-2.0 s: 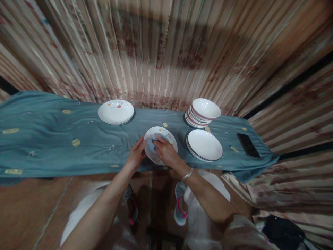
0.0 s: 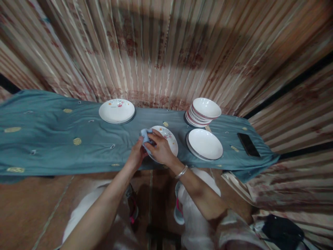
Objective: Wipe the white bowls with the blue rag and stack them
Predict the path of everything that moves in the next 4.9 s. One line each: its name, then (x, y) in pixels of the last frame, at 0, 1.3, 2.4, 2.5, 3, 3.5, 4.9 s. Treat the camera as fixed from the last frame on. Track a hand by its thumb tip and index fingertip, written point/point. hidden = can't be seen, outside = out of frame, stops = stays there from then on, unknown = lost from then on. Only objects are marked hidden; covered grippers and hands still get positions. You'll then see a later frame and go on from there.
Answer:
light blue rag: (147, 135) (171, 138) (155, 151) (152, 148) (151, 135) (166, 138) (170, 141)
left hand: (144, 136)/(150, 137) (153, 143)/(150, 134) (153, 142)/(151, 133) (153, 143)/(150, 133) (153, 143)/(150, 134) (153, 142)/(151, 134) (149, 140)/(147, 135)
right hand: (145, 142)/(143, 136) (170, 134)/(170, 135) (152, 152)/(150, 153) (151, 149)/(149, 150) (154, 135)/(152, 134) (168, 141)/(164, 140) (168, 141)/(166, 141)

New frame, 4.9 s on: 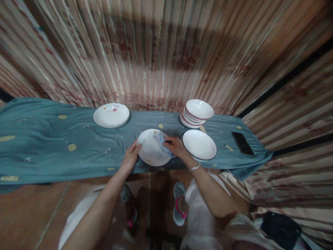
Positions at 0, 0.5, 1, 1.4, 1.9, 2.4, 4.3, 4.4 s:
white bowl with floral print: (155, 147) (152, 147) (152, 146) (151, 136) (148, 140) (146, 141) (150, 141) (150, 140)
light blue rag: (164, 143) (172, 144) (174, 139) (175, 134) (143, 132) (147, 120) hidden hidden
left hand: (143, 143)/(142, 138) (155, 159)/(154, 150) (158, 162)/(163, 161) (153, 143)/(152, 145) (147, 141)/(146, 136) (146, 144)/(146, 135) (145, 146)/(145, 139) (146, 147)/(145, 140)
right hand: (163, 144)/(161, 143) (175, 136)/(174, 140) unknown

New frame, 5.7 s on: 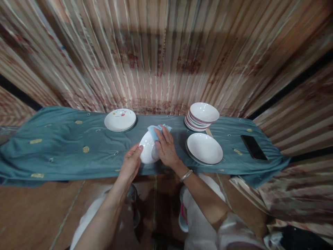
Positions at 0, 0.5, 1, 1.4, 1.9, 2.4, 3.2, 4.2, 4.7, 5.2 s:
light blue rag: (157, 131) (162, 128) (151, 133) (163, 126) hidden hidden (162, 128) (168, 135) (156, 133) (156, 129)
right hand: (157, 142)/(154, 130) (162, 137)/(161, 125) (150, 145)/(144, 135) (166, 132)/(163, 124) unknown

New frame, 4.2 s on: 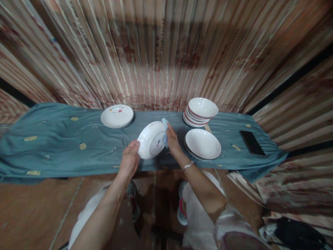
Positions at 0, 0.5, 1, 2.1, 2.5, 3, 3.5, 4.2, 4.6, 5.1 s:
white bowl with floral print: (152, 140) (151, 141) (153, 141) (144, 141) (145, 140) (146, 140) (146, 140) (151, 139) (151, 139) (154, 139)
light blue rag: (165, 131) (153, 129) (153, 125) (157, 145) (146, 146) (157, 134) (156, 148) (150, 130) (161, 122) (150, 127)
left hand: (143, 141)/(142, 141) (145, 141)/(143, 141) (146, 142)/(144, 142) (132, 140)/(133, 139) (134, 140)/(133, 142) (135, 140)/(134, 141) (134, 140)/(134, 141) (142, 141)/(142, 141) (142, 141)/(142, 141) (146, 143)/(147, 142)
right hand: (167, 127)/(164, 121) (153, 141)/(147, 129) (154, 135)/(148, 124) (149, 157)/(156, 142) (140, 163)/(144, 143) (151, 145)/(154, 131) (151, 165)/(153, 147) (148, 141)/(147, 128) (161, 128)/(159, 119) (150, 138)/(144, 129)

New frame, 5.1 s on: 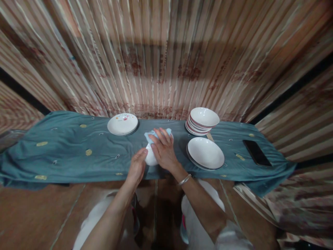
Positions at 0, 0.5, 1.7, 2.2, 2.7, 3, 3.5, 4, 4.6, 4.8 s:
white bowl with floral print: (157, 147) (158, 147) (157, 147) (155, 146) (150, 145) (147, 145) (145, 145) (147, 146) (149, 147) (149, 147)
light blue rag: (154, 135) (169, 133) (153, 137) (165, 134) (164, 147) (162, 152) (152, 167) (146, 155) (154, 141) (158, 146)
left hand: (150, 150)/(151, 149) (149, 149)/(149, 150) (150, 149)/(150, 148) (147, 148)/(146, 149) (137, 146)/(137, 145) (134, 146)/(136, 140) (134, 145)/(135, 139) (138, 145)/(138, 143) (142, 145)/(141, 148) (142, 145)/(140, 147)
right hand: (153, 145)/(148, 136) (173, 133)/(167, 128) (152, 149)/(146, 139) (167, 135)/(164, 127) (166, 141)/(166, 137) (161, 149)/(164, 143) (151, 172)/(153, 158) (146, 168)/(139, 157) (149, 145)/(152, 134) (156, 147)/(157, 139)

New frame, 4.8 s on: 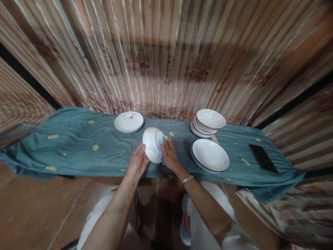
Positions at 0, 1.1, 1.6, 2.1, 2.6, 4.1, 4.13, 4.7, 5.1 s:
white bowl with floral print: (155, 145) (164, 145) (163, 145) (157, 144) (156, 143) (161, 144) (161, 144) (158, 144) (156, 143)
light blue rag: (163, 144) (169, 138) (170, 143) (165, 153) (156, 162) (169, 146) (168, 147) (162, 157) (155, 157)
left hand: (148, 143)/(146, 145) (160, 148)/(161, 147) (158, 147)/(159, 146) (153, 144)/(150, 145) (149, 142)/(148, 145) (156, 145)/(157, 145) (156, 145)/(157, 145) (152, 143)/(150, 143) (151, 143)/(150, 143)
right hand: (161, 146)/(162, 137) (171, 133)/(167, 127) (174, 134)/(171, 137) (168, 145)/(166, 143) (158, 157)/(163, 143) (174, 136)/(168, 137) (174, 137)/(168, 138) (169, 149)/(171, 144) (157, 156)/(164, 145)

